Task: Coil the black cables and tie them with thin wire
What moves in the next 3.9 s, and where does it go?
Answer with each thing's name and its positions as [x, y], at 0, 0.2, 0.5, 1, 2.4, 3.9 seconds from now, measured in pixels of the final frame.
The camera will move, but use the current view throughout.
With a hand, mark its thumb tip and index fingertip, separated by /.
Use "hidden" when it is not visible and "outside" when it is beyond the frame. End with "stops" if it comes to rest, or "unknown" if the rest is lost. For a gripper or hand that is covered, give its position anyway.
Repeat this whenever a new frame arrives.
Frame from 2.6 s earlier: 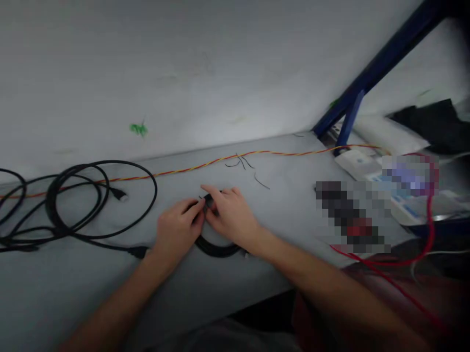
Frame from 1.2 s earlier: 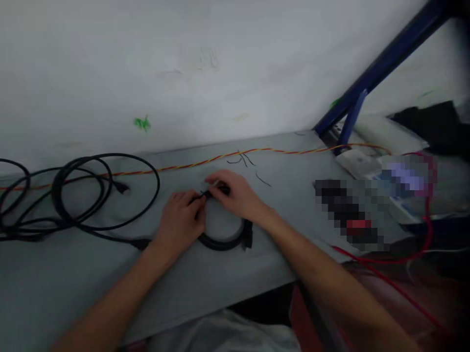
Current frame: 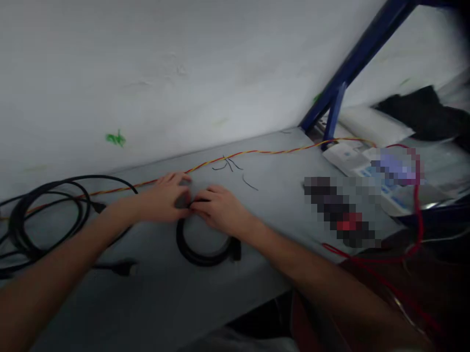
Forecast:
left hand: [185, 210]/[185, 205] [177, 201]/[185, 205] [183, 202]/[184, 207] unknown
right hand: [195, 212]/[192, 211] [194, 211]/[192, 212] [195, 210]/[192, 212] [195, 209]/[192, 211] [192, 209]/[190, 210] [314, 201]/[329, 192]

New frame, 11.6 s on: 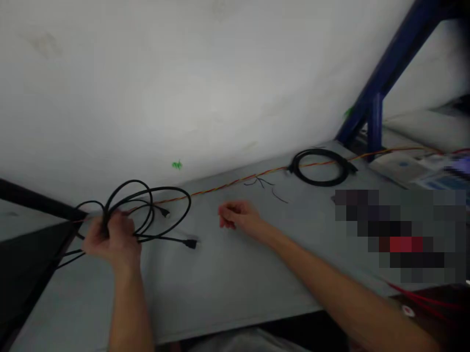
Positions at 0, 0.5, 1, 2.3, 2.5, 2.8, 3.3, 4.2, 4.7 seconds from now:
black HDMI cable: [143, 215] [181, 224] [195, 220] [197, 218] [200, 218] [203, 215] [212, 237] stops
left hand: [122, 211]/[123, 220] [164, 211]/[169, 215] [164, 218]/[165, 200] unknown
right hand: [219, 210]/[221, 220] [218, 205]/[206, 210] [231, 192]/[221, 203] [244, 182]/[235, 188] [247, 182]/[239, 184] [232, 191]/[228, 191] [223, 210]/[220, 206] [243, 211]/[239, 209] [238, 215]/[231, 209]

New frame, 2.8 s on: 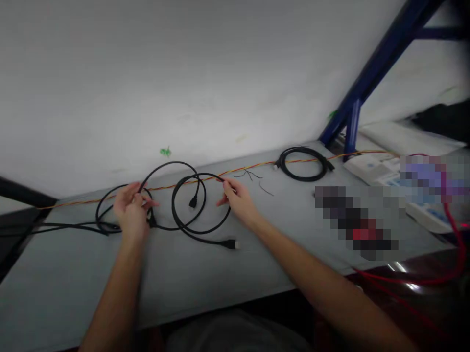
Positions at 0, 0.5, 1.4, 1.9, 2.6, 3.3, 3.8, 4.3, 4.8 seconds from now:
black HDMI cable: [191, 203] [198, 226] [204, 225] [201, 226] [200, 225] [200, 224] [200, 227] [206, 223] [209, 222]
left hand: [144, 195]/[139, 187] [181, 198]/[185, 190] [191, 205]/[199, 199] [190, 205]/[198, 199] [191, 204]/[198, 198] [188, 204]/[195, 197] [190, 203]/[196, 197] [189, 202]/[196, 197] [189, 202]/[193, 198]
right hand: [221, 180]/[217, 181] [211, 200]/[208, 197] [230, 202]/[227, 200] [225, 206]/[219, 199] [219, 222]/[211, 202] [220, 209]/[212, 192] [207, 210]/[218, 184] [225, 211]/[222, 196] [242, 203]/[230, 196]

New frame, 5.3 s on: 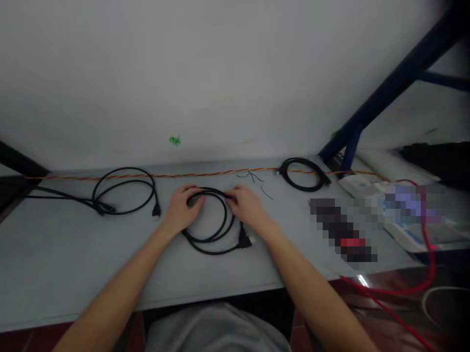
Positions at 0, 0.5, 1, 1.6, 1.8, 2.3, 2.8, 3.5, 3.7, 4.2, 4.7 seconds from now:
black HDMI cable: [210, 219] [217, 211] [211, 226] [211, 230] [212, 222] [217, 220] [219, 216] stops
left hand: [203, 197]/[204, 191] [203, 203]/[194, 188] [205, 200]/[205, 195] [202, 198]/[204, 195] [203, 196]/[205, 187] [202, 200]/[204, 194] [194, 230]/[202, 217] [204, 226]/[203, 217] [202, 217]/[203, 218] [200, 235]/[203, 211] [196, 226]/[201, 222]
right hand: [227, 199]/[223, 197] [240, 194]/[239, 192] [223, 196]/[225, 194] [220, 196]/[219, 192] [225, 189]/[219, 185] [227, 190]/[225, 188] [228, 188]/[227, 185] [222, 244]/[217, 241] [219, 241]/[215, 240] [214, 239]/[209, 230] [216, 241]/[211, 234]

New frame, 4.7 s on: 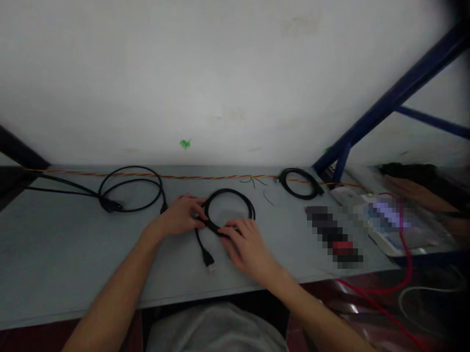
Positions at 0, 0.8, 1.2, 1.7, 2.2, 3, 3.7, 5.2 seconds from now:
black HDMI cable: [228, 215] [231, 213] [233, 205] [229, 206] [229, 207] [230, 209] [233, 211] [229, 218]
left hand: [203, 225]/[207, 222] [202, 223]/[204, 220] [207, 214]/[219, 202] [207, 221]/[219, 214] [213, 227]/[218, 216] [213, 226]/[216, 200] [216, 230]/[219, 199] [243, 247]/[230, 245]
right hand: [224, 240]/[219, 233] [263, 244]/[253, 239] [256, 216]/[261, 212] [249, 211]/[251, 198] [250, 199]/[247, 191] [249, 194]/[246, 191] [249, 200]/[245, 188] [241, 219]/[231, 216]

